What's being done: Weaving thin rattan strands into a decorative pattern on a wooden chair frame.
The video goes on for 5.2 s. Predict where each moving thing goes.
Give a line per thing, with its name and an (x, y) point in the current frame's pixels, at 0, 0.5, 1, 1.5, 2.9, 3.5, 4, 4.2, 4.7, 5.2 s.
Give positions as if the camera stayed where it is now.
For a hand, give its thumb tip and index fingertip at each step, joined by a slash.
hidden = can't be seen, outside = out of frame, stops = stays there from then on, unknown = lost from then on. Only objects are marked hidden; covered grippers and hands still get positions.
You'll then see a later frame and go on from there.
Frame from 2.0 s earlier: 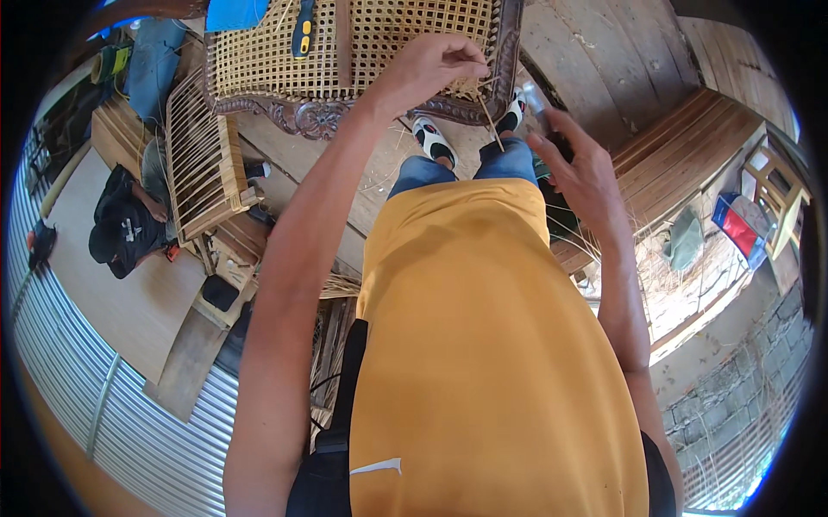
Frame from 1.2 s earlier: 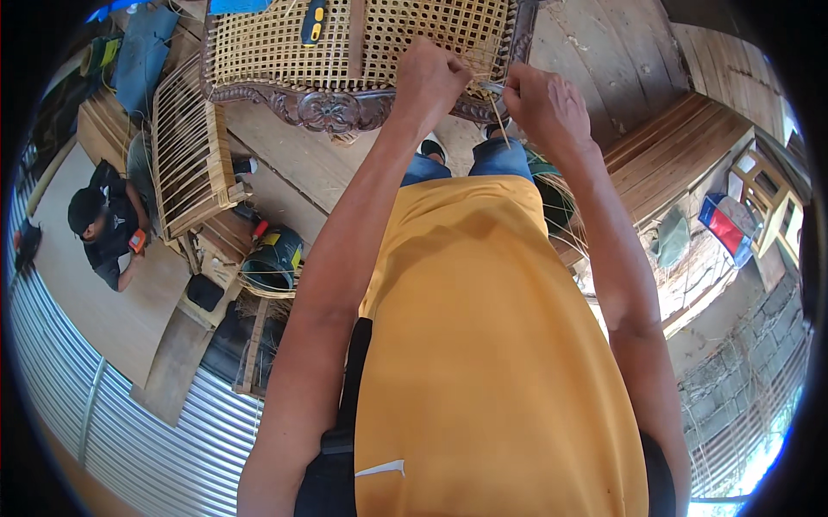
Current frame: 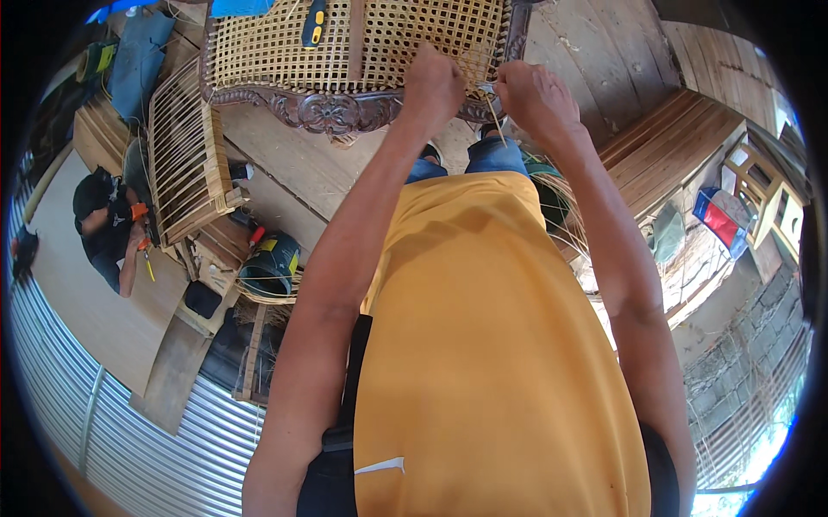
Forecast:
small metal knife: (489, 87) (509, 77) (532, 67) (555, 58) (499, 82) (500, 82) (513, 77) (518, 76) (530, 71) (565, 68)
thin rattan strand: (472, 75) (507, 80) (516, 71) (491, 78) (480, 77) (482, 78) (485, 81) (484, 80) (495, 77) (504, 76)
left hand: (461, 77)/(452, 75) (466, 84)/(457, 79) (469, 82)/(467, 71) (486, 76)/(484, 69) (475, 74)/(463, 70) (470, 77)/(467, 74) (477, 84)/(469, 77) (472, 83)/(464, 76) (470, 83)/(467, 81) (472, 83)/(471, 72)
right hand: (501, 84)/(509, 83) (523, 74)/(551, 70) (563, 61)/(593, 67) (557, 62)/(572, 68) (512, 77)/(522, 77) (509, 76)/(518, 75) (496, 78)/(517, 80) (497, 74)/(519, 75) (515, 78)/(522, 74) (538, 76)/(544, 76)

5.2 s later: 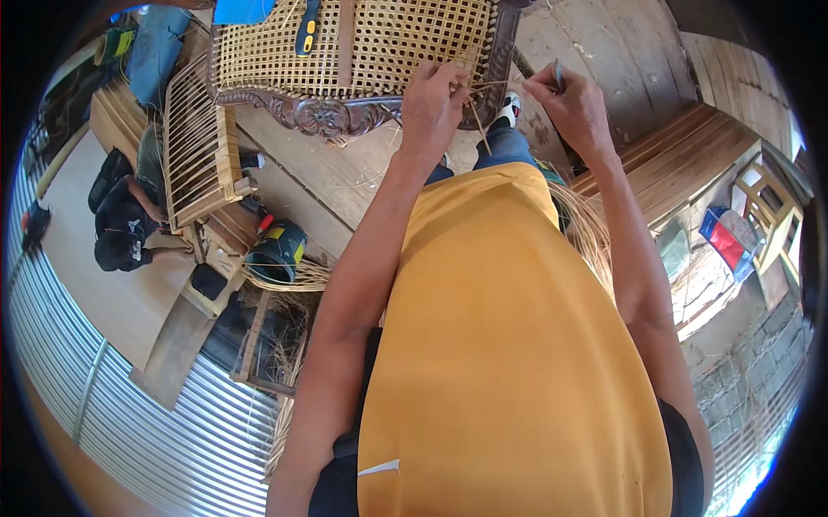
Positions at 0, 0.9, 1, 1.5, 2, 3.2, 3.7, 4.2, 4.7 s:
small metal knife: (558, 75) (570, 56) (574, 61) (559, 106) (518, 164) hidden hidden (552, 109) (555, 126)
thin rattan strand: (494, 83) (505, 77) (503, 79) (484, 91) (499, 88) (449, 86) (450, 81) (503, 69) (482, 93)
left hand: (462, 90)/(461, 78) (425, 105)/(419, 94) (421, 116)/(415, 105) (426, 96)/(425, 86) (483, 93)/(490, 80) (470, 87)/(469, 80) (472, 83)/(472, 77) (485, 80)/(481, 73) (477, 84)/(480, 75)
right hand: (528, 83)/(536, 83) (542, 72)/(542, 71) (550, 72)/(551, 71) (546, 117)/(547, 115) (496, 159)/(498, 156) (510, 96)/(491, 78) (524, 93)/(496, 73) (512, 99)/(513, 95) (514, 110)/(518, 108)

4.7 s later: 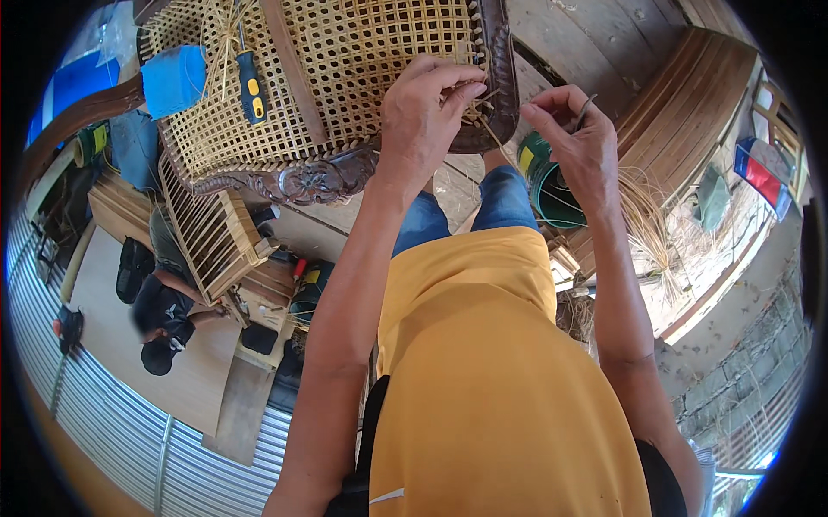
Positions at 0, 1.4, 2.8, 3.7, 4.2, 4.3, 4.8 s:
small metal knife: (581, 115) (541, 106) (536, 101) hidden hidden hidden (552, 118)
thin rattan strand: (485, 97) (494, 91) (491, 96) (530, 86) (531, 89) (531, 74) (535, 88)
left hand: (476, 88)/(475, 75) (463, 81)/(467, 70) (479, 115)/(479, 105) (482, 118)/(484, 110) (486, 121)/(487, 110) (484, 117)/(483, 105) (487, 116)/(475, 105)
right hand: (528, 108)/(532, 102) (516, 85)/(521, 75) (506, 106)/(503, 95) (516, 132)/(499, 100) (521, 132)/(500, 102) (522, 131)/(501, 102) (547, 130)/(536, 88)

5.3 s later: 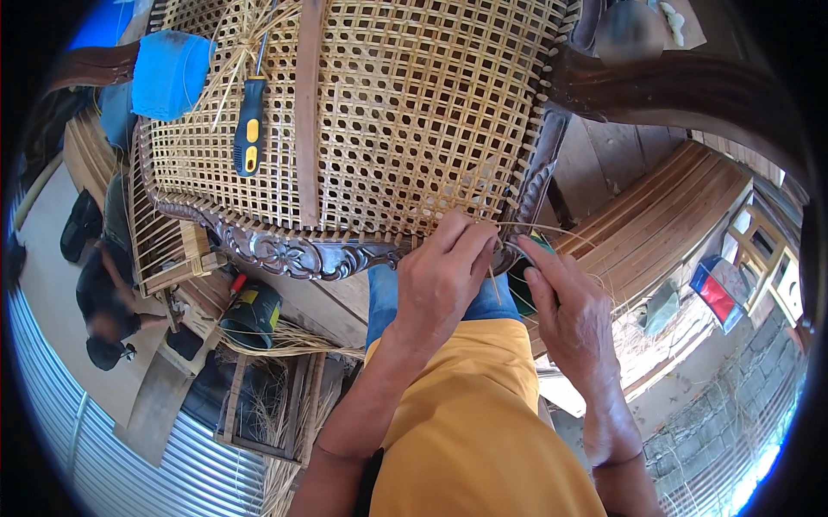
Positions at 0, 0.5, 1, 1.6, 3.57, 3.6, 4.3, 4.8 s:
small metal knife: (520, 246) (503, 262) (516, 259) (519, 251) (627, 240) (639, 229) hidden hidden
black-handled scissors: (627, 24) (627, 24) (627, 24) (627, 24) hidden hidden hidden (539, 334)
thin rattan strand: (543, 227) (540, 227) (541, 229) (544, 222) (517, 209) (514, 208) (529, 198) (517, 185)
left hand: (487, 243)/(490, 231) (486, 244)/(490, 231) (484, 233)/(479, 229) (485, 229)/(473, 225) (488, 208)/(491, 196) (486, 208)/(488, 198) (535, 201)/(538, 184) (521, 190)/(515, 183)
right hand: (534, 275)/(530, 239) (502, 281)/(506, 240) (520, 275)/(517, 242) (526, 274)/(524, 237) (610, 227)/(589, 215) (621, 214)/(601, 202) (647, 10)/outside (531, 353)/(521, 332)

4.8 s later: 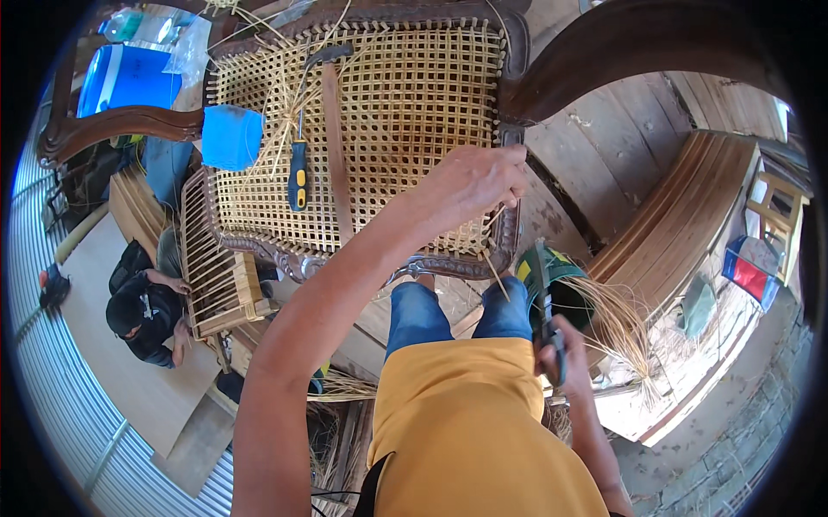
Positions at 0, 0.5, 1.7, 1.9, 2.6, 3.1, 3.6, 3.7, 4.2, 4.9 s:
small metal knife: hidden hidden hidden (559, 246) (520, 252) (537, 237) (520, 236) (516, 232) (510, 227) (510, 225)
black-handled scissors: (546, 317) (520, 290) (543, 34) stops
thin rattan strand: (507, 196) (505, 206) (493, 223) stops
left hand: (511, 200)/(506, 196) (513, 199)/(506, 196) (483, 238)/(479, 226) (489, 233)/(487, 222) (488, 243)/(486, 228) (494, 238)/(490, 229) (494, 239)/(487, 233) (493, 238)/(487, 233) (495, 236)/(490, 231) (494, 230)/(492, 220)
right hand: (547, 342)/(543, 333) (504, 308)/(521, 308) (592, 62)/(600, 63) (541, 228)/(535, 215) (509, 258)/(502, 225) (512, 249)/(508, 224) (531, 260)/(525, 237) (527, 253)/(519, 225) (535, 245)/(521, 221) (536, 241)/(529, 214)

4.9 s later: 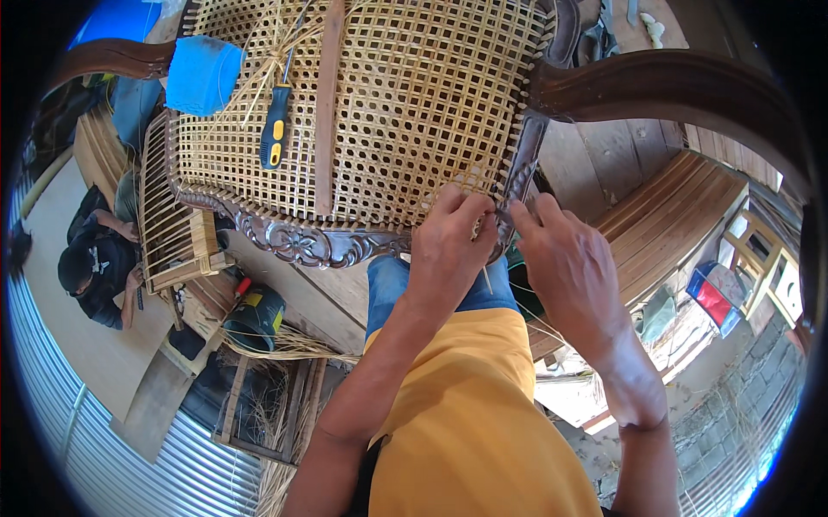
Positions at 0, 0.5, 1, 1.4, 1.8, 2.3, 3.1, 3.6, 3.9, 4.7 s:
small metal knife: (507, 217) (548, 234) (515, 227) (509, 228) (501, 229) (499, 223) (477, 310) (566, 268) (545, 244) (489, 220)
left hand: (486, 217)/(487, 207) (482, 211)/(476, 203) (482, 213)/(477, 205) (483, 217)/(475, 212) (486, 216)/(475, 215) (483, 215)/(474, 214) (458, 270)/(481, 287) (474, 228)/(468, 212) (479, 218)/(465, 216) (476, 216)/(465, 212)
right hand: (532, 240)/(529, 211) (543, 251)/(552, 219) (520, 250)/(525, 222) (514, 252)/(518, 248) (510, 258)/(509, 246) (508, 247)/(512, 245) (460, 317)/(464, 307) (523, 254)/(525, 243) (513, 237)/(519, 226) (508, 227)/(496, 212)

